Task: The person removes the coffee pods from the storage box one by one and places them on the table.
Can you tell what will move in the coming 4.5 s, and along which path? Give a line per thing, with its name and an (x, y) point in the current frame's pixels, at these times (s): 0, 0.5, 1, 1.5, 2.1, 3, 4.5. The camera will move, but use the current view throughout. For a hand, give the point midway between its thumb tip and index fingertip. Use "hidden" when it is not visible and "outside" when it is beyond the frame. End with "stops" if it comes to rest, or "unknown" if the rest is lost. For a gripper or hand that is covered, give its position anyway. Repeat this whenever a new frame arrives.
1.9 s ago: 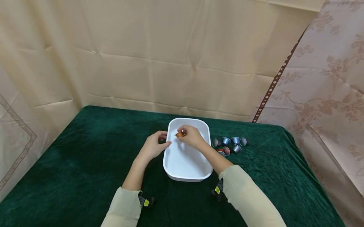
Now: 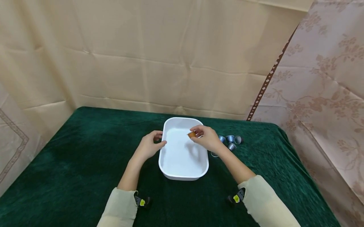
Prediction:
orange coffee pod: (192, 134) (199, 134) (205, 133) (210, 132) (218, 134) (232, 138) (241, 148)
right hand: (191, 134) (198, 134) (205, 132) (210, 131) (219, 133) (234, 138) (241, 146)

